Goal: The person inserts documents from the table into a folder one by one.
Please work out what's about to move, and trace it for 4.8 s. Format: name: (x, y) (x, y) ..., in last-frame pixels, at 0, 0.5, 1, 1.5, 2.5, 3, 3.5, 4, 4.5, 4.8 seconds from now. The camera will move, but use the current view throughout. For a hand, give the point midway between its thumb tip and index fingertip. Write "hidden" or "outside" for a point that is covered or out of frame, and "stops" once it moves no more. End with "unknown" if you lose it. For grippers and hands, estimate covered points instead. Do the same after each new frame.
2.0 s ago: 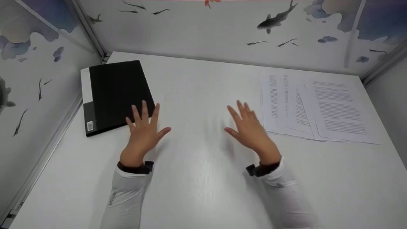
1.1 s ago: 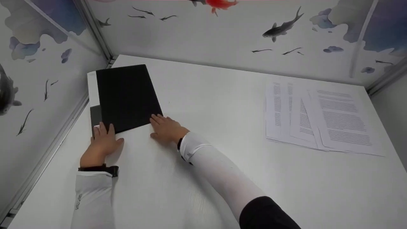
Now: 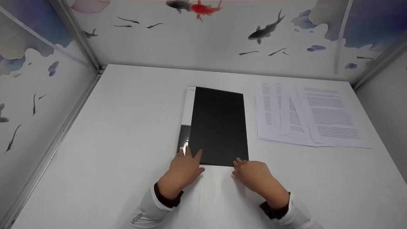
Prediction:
black clip folder: (214, 125) (215, 125) (214, 125) (215, 124) (218, 126) (217, 127) (205, 127) (199, 128) (194, 126) (192, 126)
left hand: (204, 159) (203, 155) (197, 150) (198, 144) (200, 141) (200, 140) (181, 131) (147, 120) (140, 117) (146, 122)
right hand: (238, 170) (238, 169) (239, 166) (261, 145) (250, 157) (254, 159) (252, 161) stops

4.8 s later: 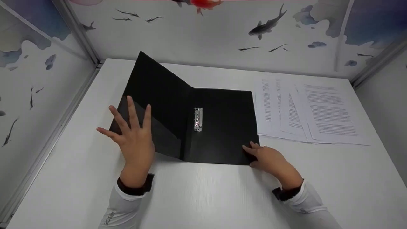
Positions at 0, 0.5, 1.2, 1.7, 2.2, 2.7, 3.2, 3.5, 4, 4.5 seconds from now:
left hand: (146, 117) (162, 133) (190, 133) (195, 133) stops
right hand: (249, 157) (250, 156) (248, 154) (248, 153) (227, 130) (207, 116) (201, 114) stops

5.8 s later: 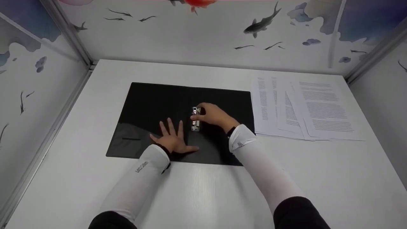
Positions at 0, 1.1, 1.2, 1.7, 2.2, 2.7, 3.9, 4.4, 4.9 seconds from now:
right hand: (197, 113) (198, 112) (199, 108) (202, 97) (200, 97) (200, 99) (277, 95) (340, 116) unknown

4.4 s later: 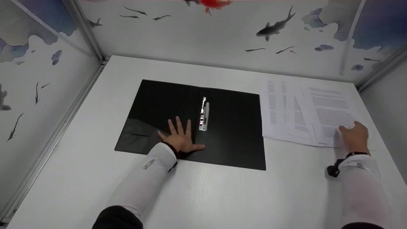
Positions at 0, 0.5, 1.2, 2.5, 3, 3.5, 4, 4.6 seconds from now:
printed paper sheet: (334, 115) (333, 116) (332, 117) hidden (320, 99) (283, 95) (251, 107) (237, 116)
left hand: (200, 133) (199, 133) (193, 128) stops

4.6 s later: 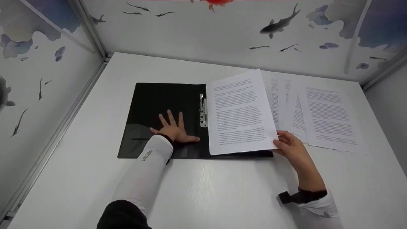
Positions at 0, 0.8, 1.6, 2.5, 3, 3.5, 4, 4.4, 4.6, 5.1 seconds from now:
right hand: (275, 137) (272, 137) (270, 137) (270, 140) (271, 144) (271, 145) (274, 141) (295, 126) (315, 122) (368, 139)

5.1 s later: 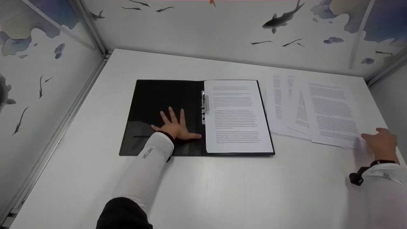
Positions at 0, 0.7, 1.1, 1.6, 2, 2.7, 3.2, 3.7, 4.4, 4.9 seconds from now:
printed paper sheet: (333, 114) (333, 115) (334, 115) (335, 115) (335, 115) (334, 115) (338, 107) (331, 92) (276, 96) (256, 103)
right hand: (371, 135) (364, 139) (362, 141) (364, 139) (365, 140) (372, 141) (377, 137) (362, 128) (313, 123) (294, 127)

